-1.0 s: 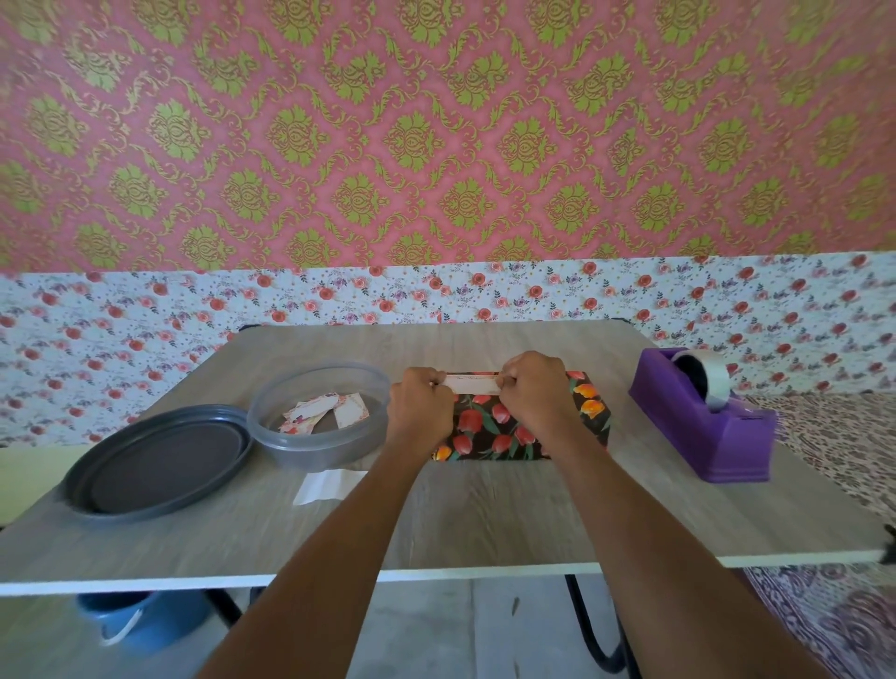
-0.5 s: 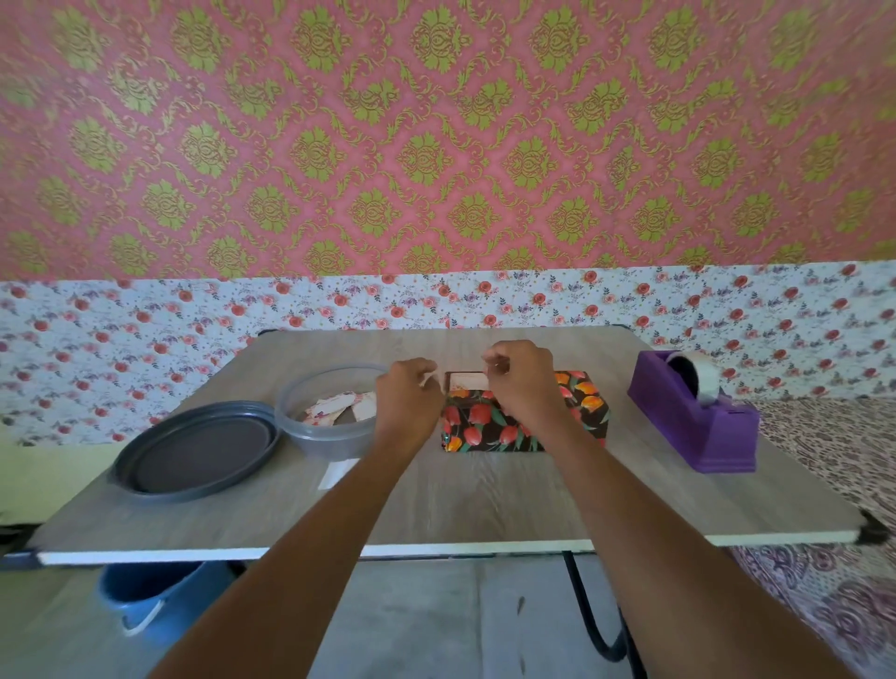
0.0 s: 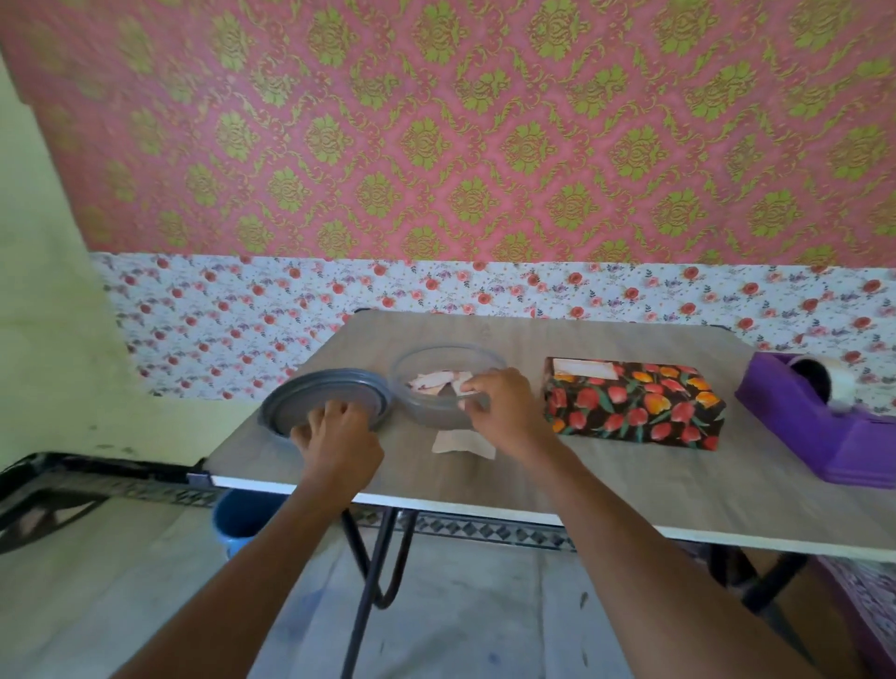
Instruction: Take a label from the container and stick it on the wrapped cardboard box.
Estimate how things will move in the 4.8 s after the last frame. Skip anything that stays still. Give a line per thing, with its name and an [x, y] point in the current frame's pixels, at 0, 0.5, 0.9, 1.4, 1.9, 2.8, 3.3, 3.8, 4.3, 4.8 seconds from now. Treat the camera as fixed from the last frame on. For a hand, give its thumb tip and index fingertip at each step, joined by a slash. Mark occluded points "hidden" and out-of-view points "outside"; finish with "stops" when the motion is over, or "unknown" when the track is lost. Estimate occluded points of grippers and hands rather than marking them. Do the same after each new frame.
round dark grey lid: [325, 400] [339, 321] [416, 337] [439, 350] [449, 356] [447, 362] [446, 356] [424, 325] [393, 298] [397, 300]
round clear plastic container of labels: [445, 388] [439, 384] [442, 397] [441, 395] [448, 400] [444, 404] [448, 399] [425, 357] [396, 323] [407, 319]
left hand: [362, 439]/[362, 424] [306, 317]/[307, 321] [358, 343]/[366, 338] [392, 356]/[388, 370] [408, 340]/[408, 333] [422, 347]/[410, 349] [405, 331]/[386, 344] [411, 336]/[397, 334] [377, 311]/[378, 307] [410, 311]/[409, 302]
right hand: [463, 401]/[461, 386] [456, 393]/[457, 376] [467, 330]/[476, 332] [474, 352]/[491, 364] [480, 355]/[488, 350] [479, 350]/[490, 337] [457, 349]/[497, 329] [446, 329]/[456, 335] [414, 305]/[418, 302] [443, 302]/[447, 297]

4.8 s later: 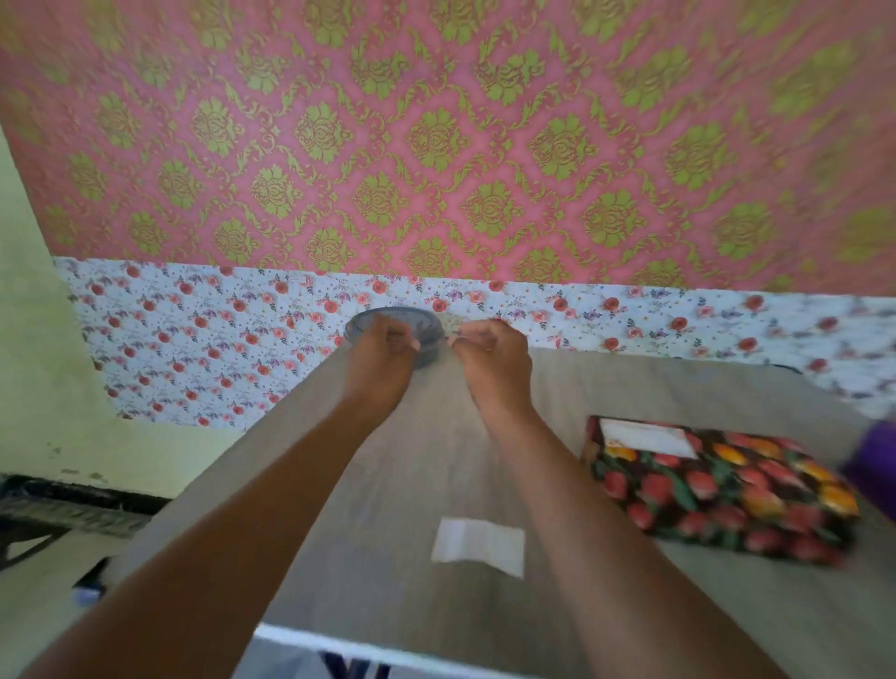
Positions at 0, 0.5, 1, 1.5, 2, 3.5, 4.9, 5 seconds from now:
box wrapped in tulip-print paper: [718, 486] [649, 462] [586, 397] [531, 354] [545, 347] stops
white label backing paper: [479, 543] [479, 543] [479, 543] hidden hidden [494, 451] [136, 108] [98, 116]
left hand: [410, 347]/[409, 335] [639, 494]/[620, 429] [576, 417]/[562, 384] [495, 352]/[498, 332] [508, 348]/[504, 330] [479, 468]/[483, 455] [123, 125]/[112, 100] [95, 139]/[86, 116]
right hand: [453, 338]/[459, 331] [790, 499]/[814, 472] [682, 416]/[709, 390] [597, 354]/[601, 349] [600, 354]/[615, 330] [501, 466]/[513, 467] [165, 127]/[164, 94] [121, 132]/[110, 89]

